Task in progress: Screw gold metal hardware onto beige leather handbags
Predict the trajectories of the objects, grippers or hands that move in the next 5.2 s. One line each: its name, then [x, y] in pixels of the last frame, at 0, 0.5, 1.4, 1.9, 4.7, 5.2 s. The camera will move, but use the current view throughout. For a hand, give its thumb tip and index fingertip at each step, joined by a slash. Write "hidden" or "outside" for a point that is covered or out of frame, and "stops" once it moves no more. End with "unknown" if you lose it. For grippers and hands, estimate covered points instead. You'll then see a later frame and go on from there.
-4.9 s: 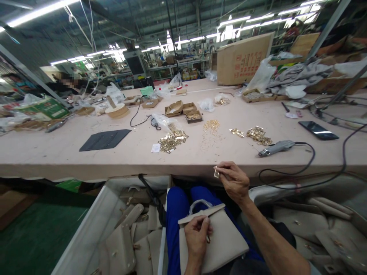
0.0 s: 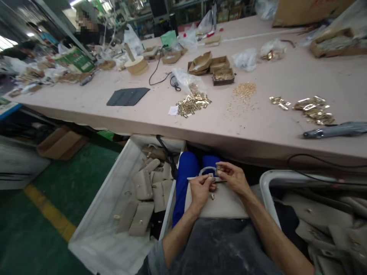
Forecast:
gold clasp plate: [218, 169] [214, 174] [219, 174] [215, 187] hidden hidden
left hand: [214, 174]/[214, 175] [213, 175]/[213, 175] [214, 182]/[214, 179] [215, 185]/[210, 184] unknown
right hand: [218, 171]/[217, 164] [215, 170]/[213, 167] [222, 172]/[222, 170] [220, 186]/[215, 184] unknown

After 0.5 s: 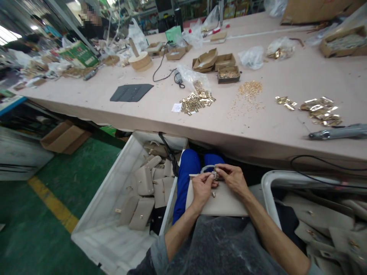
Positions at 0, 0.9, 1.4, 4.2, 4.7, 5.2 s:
beige leather handbag: [216, 198] [218, 200] [217, 202] hidden hidden [205, 201]
gold clasp plate: [216, 173] [221, 174] [217, 185] hidden hidden hidden
left hand: [215, 175]/[215, 174] [216, 181]/[216, 179] [217, 184]/[211, 183] unknown
right hand: [217, 170]/[215, 167] [225, 171]/[224, 169] [222, 186]/[217, 183] unknown

